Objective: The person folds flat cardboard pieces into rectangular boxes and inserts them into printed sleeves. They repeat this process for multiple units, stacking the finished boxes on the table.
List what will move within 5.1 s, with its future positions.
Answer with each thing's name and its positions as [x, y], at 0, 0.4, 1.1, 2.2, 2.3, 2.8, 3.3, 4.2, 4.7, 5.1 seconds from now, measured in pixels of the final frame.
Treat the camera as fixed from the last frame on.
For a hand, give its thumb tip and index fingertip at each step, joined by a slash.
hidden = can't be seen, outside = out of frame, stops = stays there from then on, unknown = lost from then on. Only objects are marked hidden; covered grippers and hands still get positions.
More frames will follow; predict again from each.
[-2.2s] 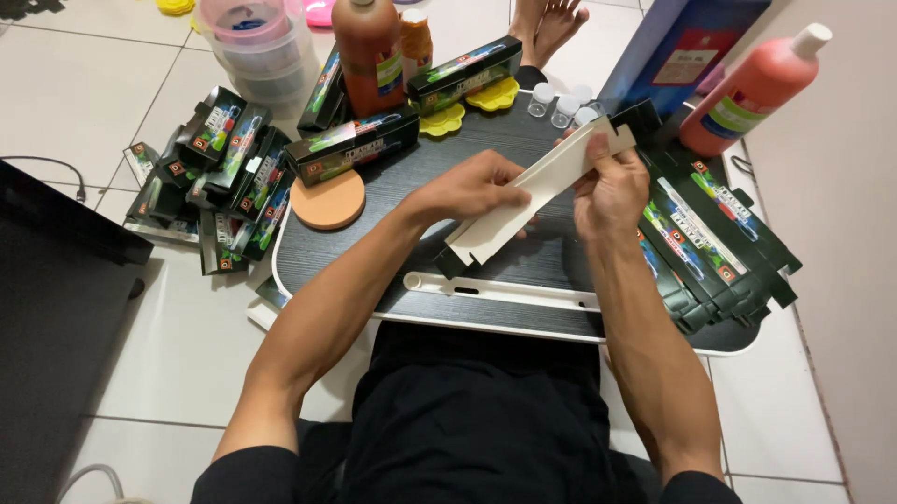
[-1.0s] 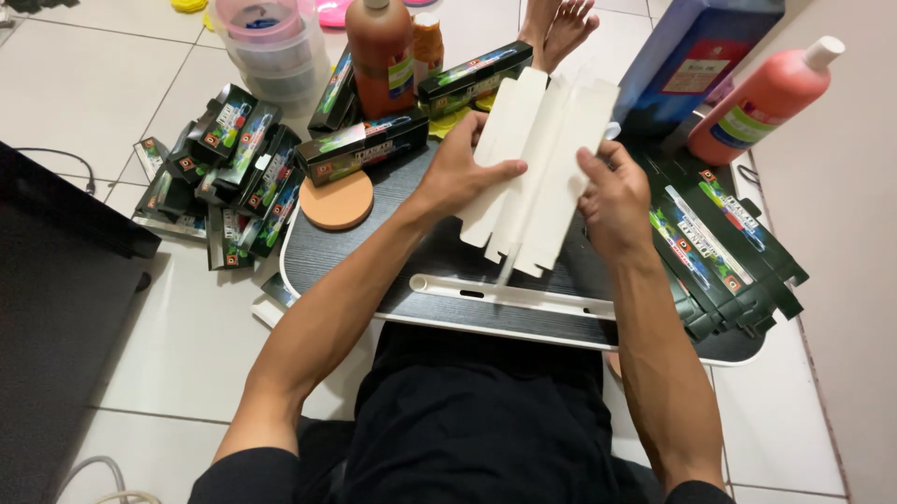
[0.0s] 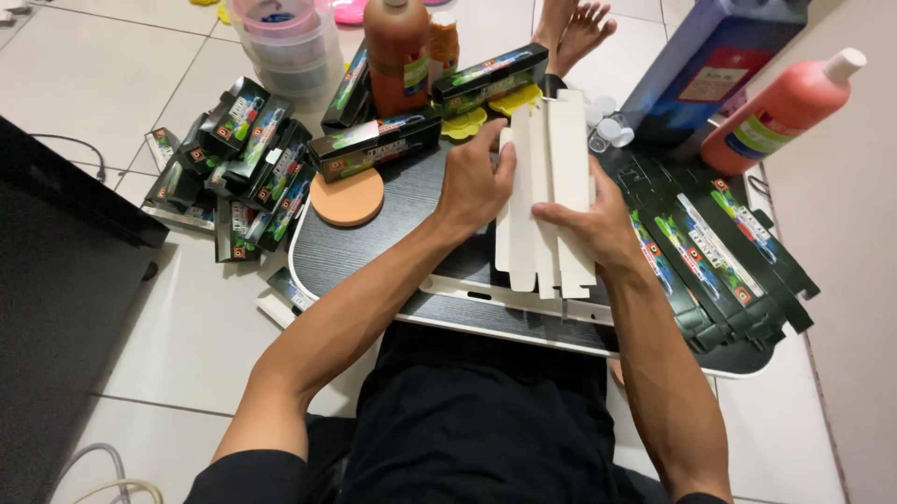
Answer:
die-cut cardboard box blank, white inside: [544, 199] [546, 198] [544, 204] [541, 208] [542, 208] [538, 206] [538, 220] [540, 219] [536, 213] [527, 224]
left hand: [512, 145]/[510, 118] [505, 138]/[498, 106] [499, 137]/[491, 126] [502, 121]/[500, 111] [497, 123]/[497, 112] [505, 137]/[505, 121] [497, 158]/[497, 165] [501, 169]/[496, 171] [512, 144]/[514, 133] [498, 140]/[509, 104]
right hand: [521, 222]/[547, 164] [527, 213]/[548, 190] [536, 216]/[555, 198] [534, 219]/[552, 199] [531, 215]/[548, 199] [545, 200]/[561, 187] [537, 226]/[555, 203] [545, 224]/[564, 198] [542, 219]/[560, 193] [557, 192]/[565, 176]

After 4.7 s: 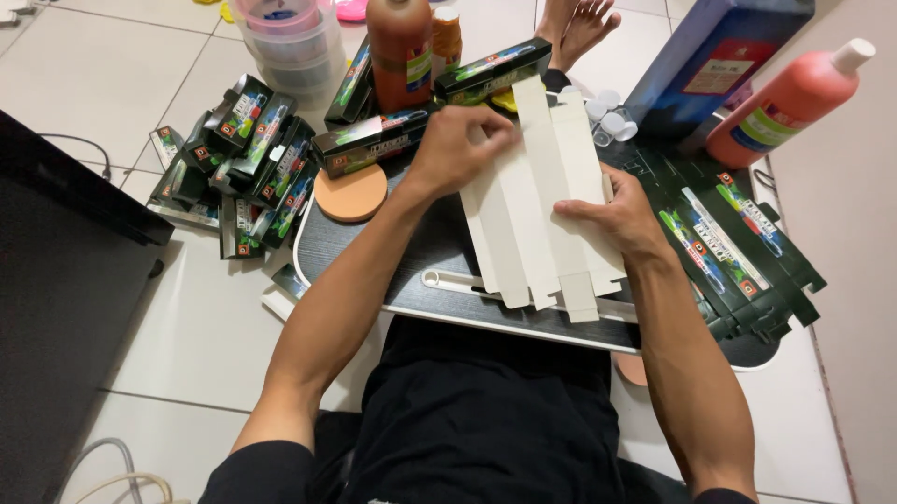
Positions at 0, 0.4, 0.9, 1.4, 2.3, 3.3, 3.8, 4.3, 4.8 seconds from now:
die-cut cardboard box blank, white inside: [540, 207] [530, 218] [516, 226] [508, 246] [519, 251] [526, 273] [518, 271] [519, 263] [525, 247]
left hand: [516, 137]/[518, 126] [501, 133]/[513, 97] [501, 143]/[493, 70] [520, 173]/[525, 118] [524, 171]/[530, 173] [524, 200]/[516, 205] [522, 196]/[514, 200] [526, 190]/[514, 190] [539, 182]/[541, 167]
right hand: [545, 213]/[564, 186] [560, 186]/[568, 169] [549, 203]/[556, 171] [536, 192]/[543, 165] [557, 175]/[566, 160] [534, 189]/[543, 184] [539, 180]/[544, 179] [540, 182]/[547, 175] [557, 172]/[565, 164]

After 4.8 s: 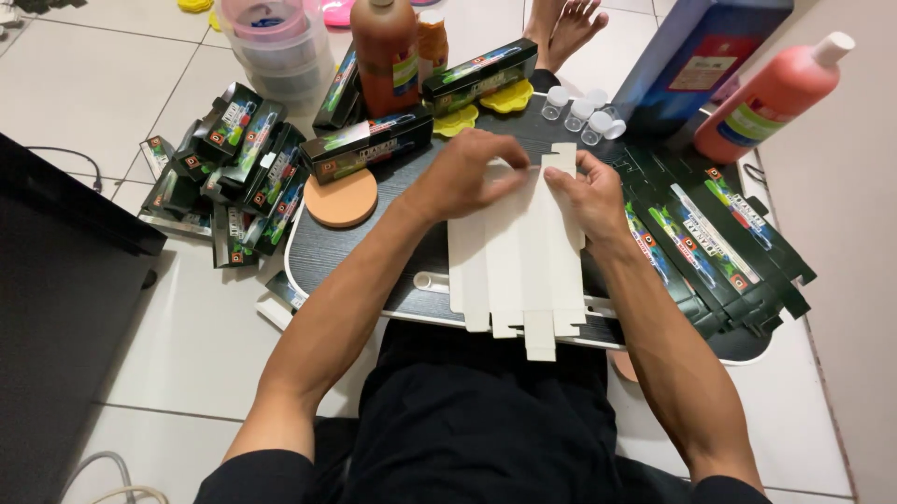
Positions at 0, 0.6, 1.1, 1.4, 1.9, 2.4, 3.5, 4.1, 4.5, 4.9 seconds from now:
die-cut cardboard box blank, white inside: [516, 248] [502, 271] [508, 277] [513, 278] [515, 277] [508, 270] [502, 250] [495, 249] [502, 257] [505, 260]
left hand: [527, 182]/[529, 167] [522, 157]/[522, 158] [519, 167]/[519, 161] [516, 180]/[514, 168] [522, 172]/[525, 159] [523, 183]/[528, 146] [526, 167]/[531, 143] [529, 168]/[530, 162] [531, 177]/[534, 165] [531, 170]/[518, 175]
right hand: [545, 172]/[554, 164] [524, 192]/[534, 174] [522, 201]/[531, 178] [521, 198]/[528, 176] [522, 197]/[530, 173] [527, 190]/[535, 173] [538, 185]/[537, 170] [544, 185]/[538, 165] [542, 171]/[541, 166] [533, 170]/[536, 163]

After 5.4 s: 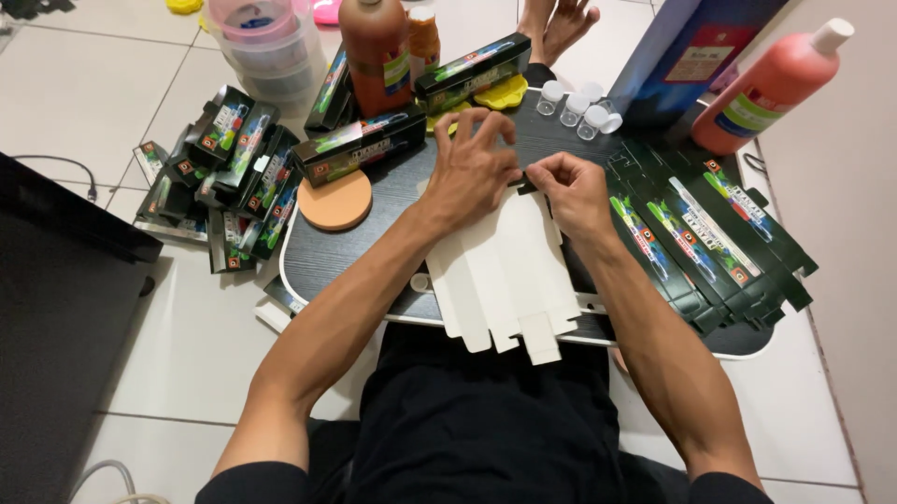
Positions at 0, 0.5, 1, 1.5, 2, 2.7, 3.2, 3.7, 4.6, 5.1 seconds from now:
die-cut cardboard box blank, white inside: [498, 259] [512, 262] [519, 251] [504, 252] [503, 256] [512, 240] [515, 248] [512, 247] [506, 241] [518, 252]
left hand: [520, 168]/[506, 177] [524, 171]/[514, 178] [544, 180]/[534, 164] [532, 158]/[525, 148] [531, 160]/[521, 161] [523, 173]/[506, 88] [493, 127]/[497, 101] [517, 153]/[511, 129] [511, 155]/[514, 149] [534, 185]/[523, 174]
right hand: [526, 167]/[530, 170] [538, 161]/[539, 165] [562, 142]/[540, 156] [533, 184]/[538, 157] [530, 182]/[545, 152] [544, 169]/[557, 150] [527, 194]/[553, 127] [527, 192]/[553, 126] [532, 183]/[566, 122] [539, 172]/[565, 124]

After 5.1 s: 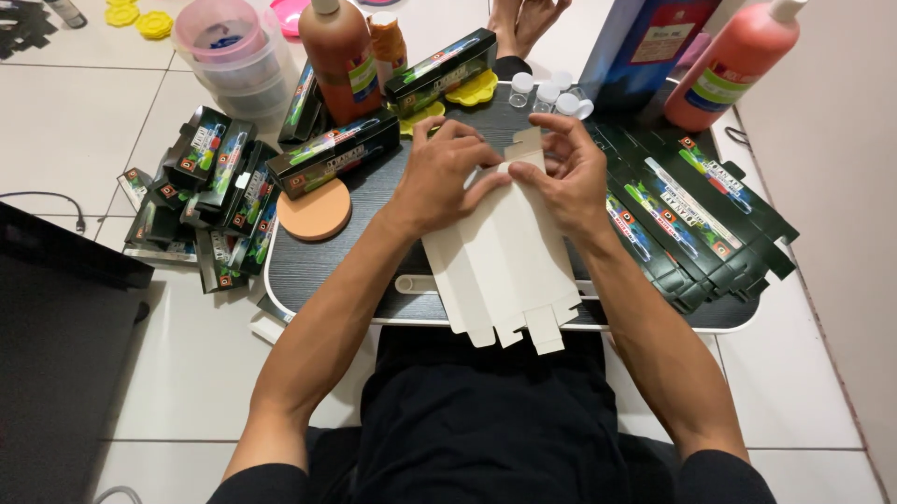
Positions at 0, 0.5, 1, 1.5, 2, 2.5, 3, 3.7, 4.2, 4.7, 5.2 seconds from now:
die-cut cardboard box blank, white inside: [499, 245] [501, 257] [502, 223] [509, 225] [510, 214] [512, 211] [491, 229] [481, 174] [486, 192] [483, 217] [469, 243]
left hand: [508, 177]/[497, 168] [498, 187]/[486, 184] [473, 150]/[478, 105] [497, 165]/[488, 140] [491, 155]/[480, 95] [483, 149]/[483, 139] [487, 154]/[462, 107] [445, 148]/[443, 112] [447, 137]/[435, 96] [463, 116]/[485, 93] [495, 170]/[484, 162]
right hand: [512, 164]/[534, 114] [511, 167]/[531, 118] [513, 166]/[542, 119] [526, 167]/[548, 102] [535, 156]/[560, 103] [541, 151]/[568, 103] [518, 173]/[542, 148] [592, 122]/[641, 82] [526, 156]/[541, 156] [511, 189]/[498, 159] [499, 166]/[491, 169]

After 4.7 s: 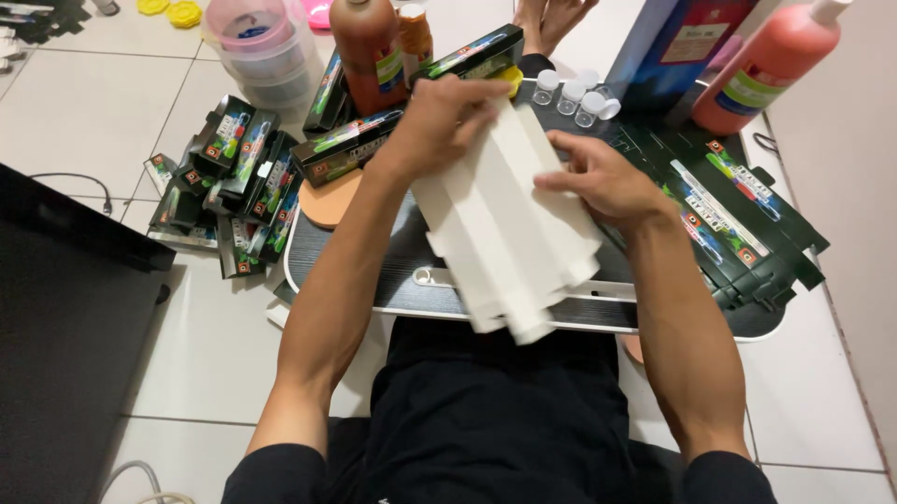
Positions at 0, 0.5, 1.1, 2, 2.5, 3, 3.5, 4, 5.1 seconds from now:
die-cut cardboard box blank, white inside: [505, 213] [487, 239] [481, 242] [491, 248] [500, 231] [494, 228] [494, 228] [509, 224] [509, 256]
left hand: [488, 111]/[512, 88] [517, 166]/[507, 158] [512, 158]/[497, 164] [512, 165]/[497, 165] [520, 163]/[515, 143] [525, 148]/[519, 126] [517, 146]/[509, 137] [507, 153]/[486, 106] [486, 185]/[485, 159]
right hand: [535, 185]/[521, 154] [520, 163]/[512, 165] [520, 162]/[516, 163] [517, 162]/[517, 164] [528, 150]/[525, 148] [518, 158]/[534, 122] [522, 150]/[529, 133] [536, 150]/[542, 146] [514, 209]/[508, 177]

